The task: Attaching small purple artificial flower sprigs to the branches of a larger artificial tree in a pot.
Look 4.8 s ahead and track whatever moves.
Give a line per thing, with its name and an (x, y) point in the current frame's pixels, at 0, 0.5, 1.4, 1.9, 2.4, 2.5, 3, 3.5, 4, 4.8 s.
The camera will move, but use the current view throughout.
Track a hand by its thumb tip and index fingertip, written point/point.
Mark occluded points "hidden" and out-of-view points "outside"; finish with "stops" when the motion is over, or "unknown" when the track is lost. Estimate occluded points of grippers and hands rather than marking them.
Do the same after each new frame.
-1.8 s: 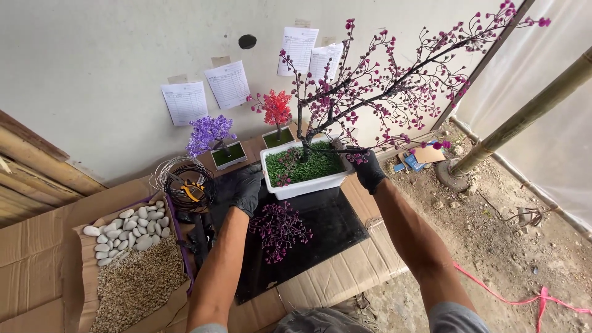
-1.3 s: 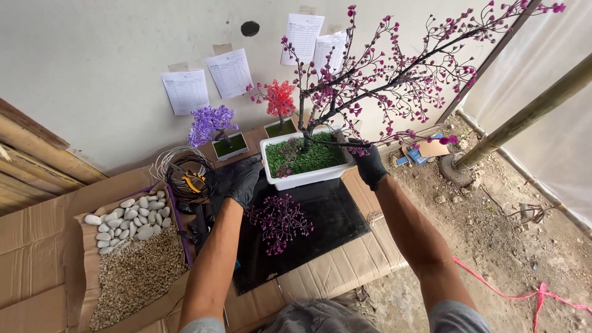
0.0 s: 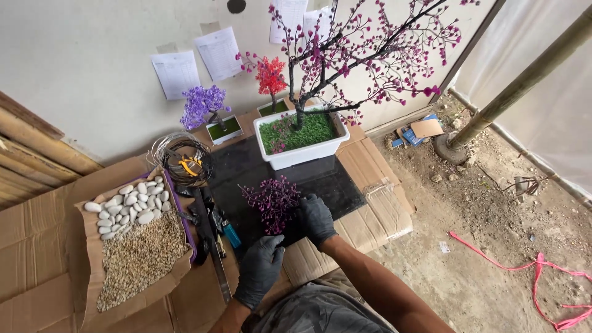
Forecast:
small purple flower sprig: hidden hidden (282, 198) (285, 195) (303, 198) (302, 198) (332, 187) (292, 180) (314, 172) (379, 120)
left hand: (282, 247)/(283, 235) (279, 211)/(267, 203) (269, 174)/(270, 173) (271, 187)/(268, 182) (304, 209)/(308, 200) (302, 208)/(309, 202) (311, 229)/(309, 226) (321, 196)/(317, 192) (327, 191)/(325, 189) (338, 121)/(336, 103)
right hand: (297, 208)/(303, 207) (302, 202)/(306, 198) (293, 189)/(293, 187) (301, 197)/(304, 185) (310, 210)/(313, 223) (311, 212)/(310, 223) (338, 213)/(336, 222) (320, 198)/(324, 192) (324, 190)/(328, 187) (364, 131)/(362, 137)

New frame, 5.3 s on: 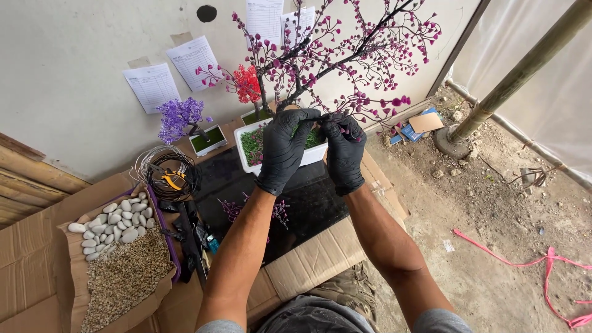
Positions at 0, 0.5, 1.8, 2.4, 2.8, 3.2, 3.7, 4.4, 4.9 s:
left hand: (316, 118)/(317, 109) (320, 118)/(315, 113) (326, 124)/(317, 117) (327, 122)/(317, 117) (327, 122)/(318, 117) (322, 125)/(314, 117) (322, 119)/(317, 110) (310, 124)/(314, 118) (315, 117)/(313, 118)
right hand: (323, 118)/(325, 120) (320, 119)/(323, 115) (323, 117)/(327, 112) (321, 118)/(327, 113) (316, 118)/(323, 113) (316, 117)/(320, 113) (312, 124)/(324, 113) (314, 119)/(321, 110) (314, 117)/(322, 110)

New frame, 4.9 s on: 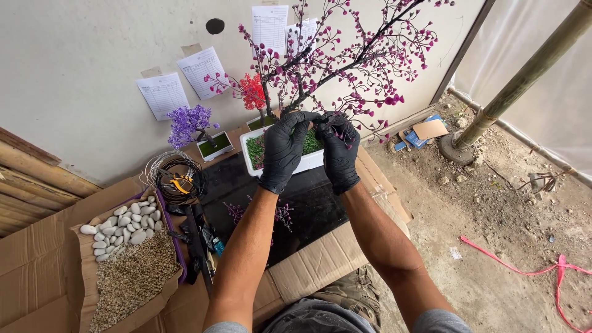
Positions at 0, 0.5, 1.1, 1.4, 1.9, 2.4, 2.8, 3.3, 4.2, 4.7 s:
small purple flower sprig: hidden hidden hidden hidden hidden (252, 217) (253, 215) (261, 214) (255, 207) (243, 202)
left hand: (316, 120)/(314, 121) (307, 118)/(312, 113) (309, 117)/(313, 115) (288, 133)/(287, 124) (244, 244)/(249, 223) (280, 254)/(266, 236) (277, 255)/(268, 239) (261, 218)/(226, 205) (274, 215)/(276, 214) (273, 194)/(267, 209)
right hand: (315, 120)/(324, 115) (316, 121)/(325, 116) (314, 120)/(324, 117) (325, 133)/(323, 138) (277, 206)/(278, 205) (247, 199)/(249, 198) (261, 191)/(263, 192) (283, 194)/(284, 197) (284, 203)/(286, 209) (273, 210)/(282, 203)

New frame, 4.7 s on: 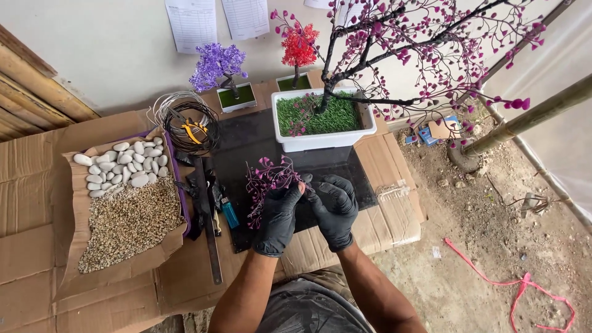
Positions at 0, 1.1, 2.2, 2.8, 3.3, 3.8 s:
small purple flower sprig: (278, 174) (318, 159) (329, 86) (352, 72) (360, 67) (360, 67)
left hand: (313, 172)/(303, 187) (340, 187)/(334, 182) (344, 99)/(345, 103) (357, 88)/(355, 91) (363, 87)/(358, 88) (370, 90)/(363, 89)
right hand: (308, 190)/(321, 185) (344, 181)/(351, 182) (370, 115)/(378, 110) (370, 102)/(386, 96) (365, 99)/(383, 93) (371, 103)/(377, 97)

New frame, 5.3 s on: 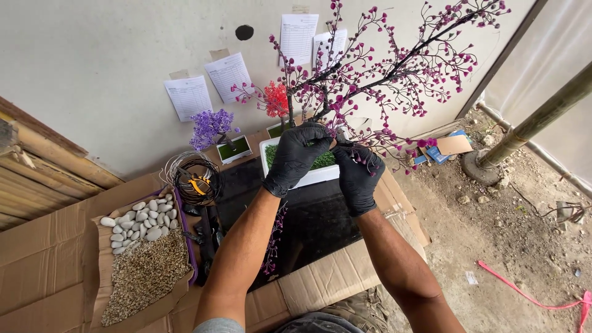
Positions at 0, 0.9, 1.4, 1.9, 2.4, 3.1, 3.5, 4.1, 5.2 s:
small purple flower sprig: hidden hidden hidden hidden hidden hidden (269, 222) (279, 217) (283, 218)
left hand: (339, 140)/(334, 136) (335, 143)/(333, 137) (334, 138)/(334, 131) (336, 137)/(334, 136) (336, 139)/(336, 135) (288, 180)/(288, 171) (278, 254)/(277, 246) (282, 258)/(271, 242) (287, 230)/(280, 214)
right hand: (331, 145)/(339, 147) (333, 145)/(345, 142) (331, 144)/(346, 139) (333, 140)/(343, 137) (335, 140)/(345, 137) (321, 201)/(327, 200) (282, 216)/(281, 205) (309, 203)/(308, 203) (305, 222)/(308, 218)

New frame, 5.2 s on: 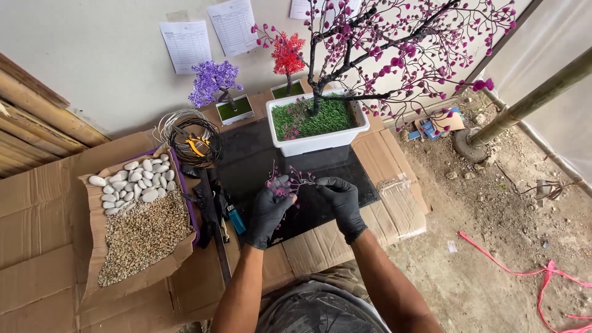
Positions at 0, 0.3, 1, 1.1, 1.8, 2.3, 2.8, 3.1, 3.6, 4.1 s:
small purple flower sprig: (291, 182) (292, 171) (293, 173) (292, 178) (303, 191) (312, 161) (323, 172) (341, 153) (347, 151) (364, 151)
left hand: (296, 194)/(289, 178) (289, 179)/(285, 176) (319, 196)/(319, 192) (318, 193)/(320, 192) (333, 203)/(329, 192) (323, 180)/(325, 178) (319, 200)/(315, 199) (332, 181)/(332, 176) (332, 168)/(332, 165) (331, 169)/(332, 169)
right hand: (314, 187)/(317, 183) (322, 180)/(325, 179) (327, 186)/(329, 184) (325, 190)/(326, 188) (327, 194)/(330, 194) (341, 188)/(339, 184) (319, 194)/(315, 195) (328, 171)/(329, 174) (334, 162)/(333, 167) (334, 166)/(334, 163)

